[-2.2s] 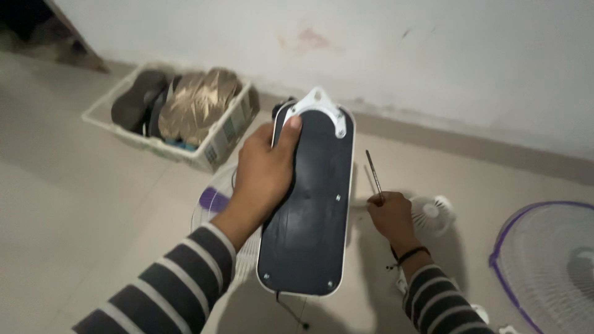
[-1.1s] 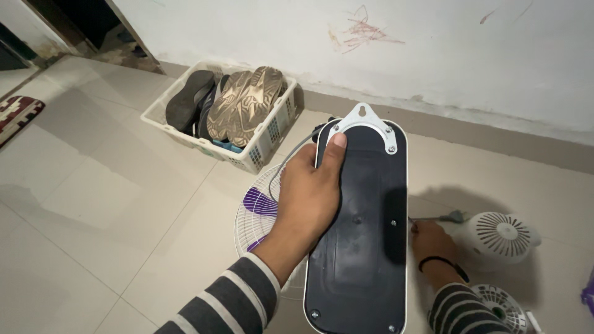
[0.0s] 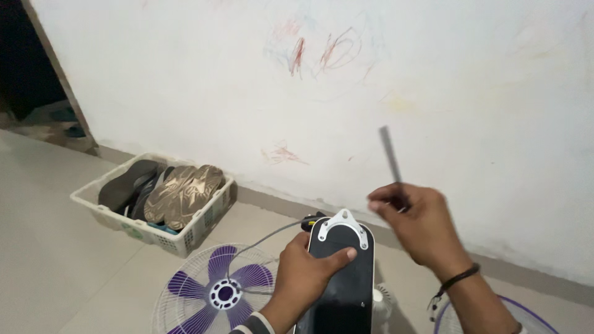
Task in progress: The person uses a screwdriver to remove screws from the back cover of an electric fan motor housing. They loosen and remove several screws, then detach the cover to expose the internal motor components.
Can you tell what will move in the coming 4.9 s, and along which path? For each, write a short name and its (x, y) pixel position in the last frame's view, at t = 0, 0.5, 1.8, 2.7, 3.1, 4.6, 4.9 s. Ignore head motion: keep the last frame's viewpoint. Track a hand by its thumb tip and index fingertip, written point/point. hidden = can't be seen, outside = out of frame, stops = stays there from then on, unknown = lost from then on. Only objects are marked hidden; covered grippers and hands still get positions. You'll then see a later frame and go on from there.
white wall fan body with black back cover: (341, 283) (354, 297) (358, 307) (352, 308) (337, 267) (329, 256) (330, 253)
screwdriver with black and yellow handle: (400, 190) (366, 232) (366, 251) (371, 250) (415, 207) (381, 232) (388, 224)
left hand: (350, 251)/(330, 244) (365, 259)/(343, 242) (371, 258)/(345, 244) (363, 255)/(342, 241) (349, 215)/(314, 204) (299, 165)/(336, 194) (308, 179)/(332, 193)
right hand: (373, 203)/(373, 199) (350, 245)/(348, 234) (356, 249)/(352, 242) (344, 245)/(357, 232) (371, 206)/(385, 196) (343, 237)/(337, 204) (362, 208)/(361, 189)

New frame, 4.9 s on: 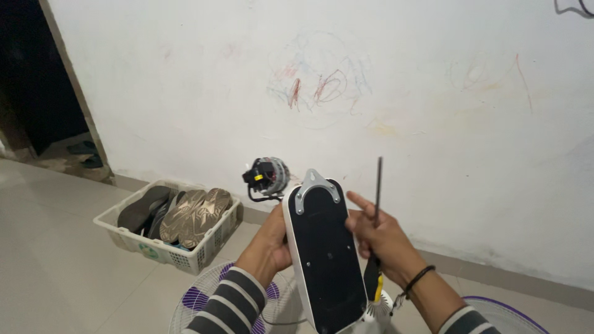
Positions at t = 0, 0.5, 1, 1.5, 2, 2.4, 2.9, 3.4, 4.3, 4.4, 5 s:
white wall fan body with black back cover: (325, 254) (310, 244) (293, 246) (272, 256) (267, 250) (263, 256) (275, 260) (276, 258) stops
screwdriver with black and yellow handle: (376, 230) (411, 229) (404, 216) (372, 204) (352, 202) (333, 198) stops
left hand: (305, 192)/(325, 203) (291, 180)/(309, 187) (275, 183)/(294, 193) (257, 195)/(275, 207) (244, 199)/(262, 209) (242, 207)/(262, 219) (256, 211)/(274, 221) (256, 208)/(274, 220) (259, 209)/(278, 221) stops
right hand: (352, 216)/(353, 200) (403, 206)/(399, 214) (409, 205)/(394, 213) (385, 222)/(389, 206) (375, 207)/(371, 188) (357, 211)/(355, 196) (360, 211)/(358, 197) (357, 213)/(355, 199) (358, 212)/(357, 199) (357, 211)/(356, 198) (366, 223)/(362, 199)

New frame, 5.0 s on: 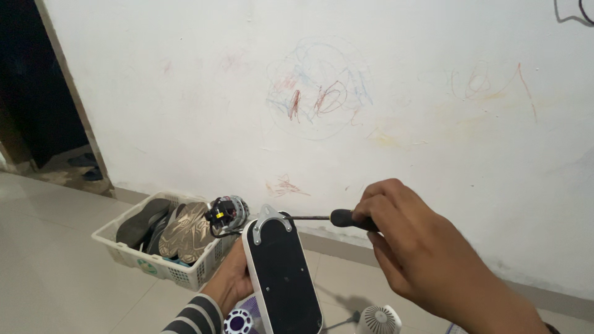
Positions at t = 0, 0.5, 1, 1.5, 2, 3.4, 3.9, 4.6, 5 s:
white wall fan body with black back cover: (283, 274) (281, 274) (279, 276) (276, 273) (280, 274) (280, 271) (291, 271) (318, 279) (352, 287)
screwdriver with black and yellow handle: (334, 218) (333, 221) (336, 220) (333, 216) (339, 215) (355, 220) (376, 235) (413, 264) (465, 277)
left hand: (263, 226)/(281, 237) (261, 226)/(278, 234) (261, 222)/(276, 228) (257, 220)/(274, 229) (263, 223)/(278, 232) (267, 213)/(279, 220) (279, 210)/(294, 218) (311, 217)/(322, 226) (350, 226)/(359, 237)
right hand: (370, 242)/(365, 217) (355, 234)/(369, 219) (354, 225)/(374, 212) (354, 223)/(366, 201) (364, 224)/(374, 205) (386, 238)/(398, 224) (404, 255)/(418, 244) (432, 295)/(438, 270) (487, 308)/(495, 290)

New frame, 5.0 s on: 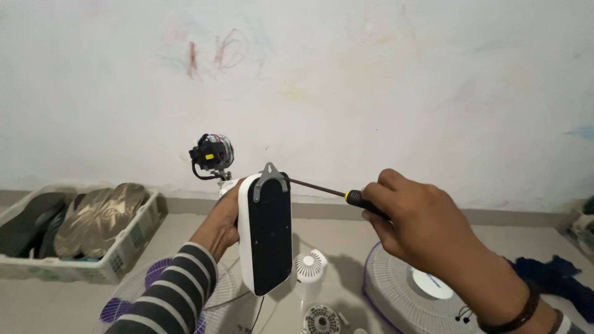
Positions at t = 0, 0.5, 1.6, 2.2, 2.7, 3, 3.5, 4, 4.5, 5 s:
white wall fan body with black back cover: (266, 232) (289, 236) (275, 240) (283, 235) (286, 240) (288, 239) (291, 239) (289, 241) (303, 233) (307, 233)
screwdriver with black and yellow handle: (349, 196) (374, 205) (374, 208) (371, 213) (360, 216) (360, 216) (361, 216) (370, 216) (386, 216) (389, 226)
left hand: (257, 175)/(269, 184) (283, 180)/(293, 188) (274, 181)/(284, 189) (268, 179)/(283, 186) (273, 180)/(288, 191) (276, 181)/(289, 190) (279, 181)/(293, 191) (279, 184)/(291, 194) (292, 177)/(305, 183) (300, 175)/(314, 179)
right hand: (366, 217)/(371, 201) (386, 224)/(386, 212) (377, 210)/(385, 213) (387, 220)/(389, 220) (374, 223)/(378, 225) (371, 224)/(378, 227) (373, 226)/(379, 226) (385, 226)/(398, 218) (399, 225)/(422, 229) (407, 234)/(424, 238)

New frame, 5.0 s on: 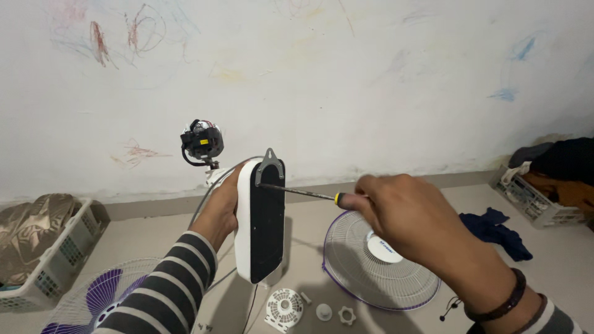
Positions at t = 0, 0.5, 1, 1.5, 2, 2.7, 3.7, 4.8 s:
white wall fan body with black back cover: (262, 220) (263, 219) (260, 223) (260, 224) (258, 223) (254, 225) (252, 224) (237, 208)
screwdriver with black and yellow handle: (338, 199) (336, 201) (336, 199) (335, 200) (332, 202) (332, 212) (330, 218) (342, 200)
left hand: (248, 160)/(263, 163) (246, 161)/(260, 162) (247, 164)/(262, 168) (248, 166)/(263, 171) (246, 166)/(262, 170) (244, 169)/(256, 174) (244, 169)/(257, 173) (211, 155)/(226, 160)
right hand: (355, 206)/(372, 207) (344, 225)/(359, 197) (350, 214)/(358, 195) (343, 214)/(356, 198) (341, 217)/(358, 207) (339, 225)/(356, 225) (327, 227)/(335, 223) (360, 216)/(356, 202)

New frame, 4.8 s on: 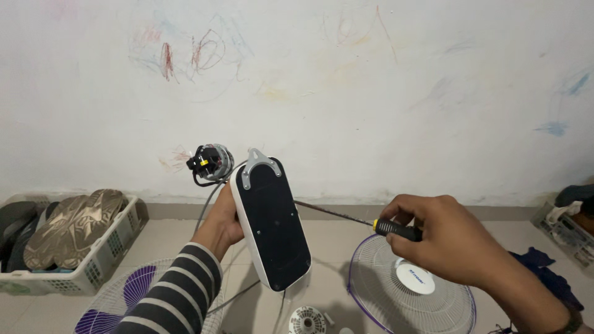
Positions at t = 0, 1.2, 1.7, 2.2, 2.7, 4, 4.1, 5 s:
white wall fan body with black back cover: (271, 223) (273, 242) (276, 246) (277, 246) (279, 247) (273, 254) stops
screwdriver with black and yellow handle: (375, 225) (364, 213) (365, 214) (365, 214) (365, 213) (371, 219) (371, 219) (365, 216)
left hand: (252, 170)/(265, 176) (261, 186)/(274, 195) (268, 189)/(280, 200) (268, 187)/(281, 198) (272, 188)/(285, 199) (276, 194)/(290, 202) (276, 194)/(289, 203) (273, 189)/(286, 199)
right hand: (393, 243)/(389, 228) (378, 226)/(381, 212) (378, 228)/(381, 217) (376, 228)/(381, 215) (377, 228)/(383, 217) (384, 232)/(390, 223) (382, 233)/(390, 224) (381, 232)/(379, 217)

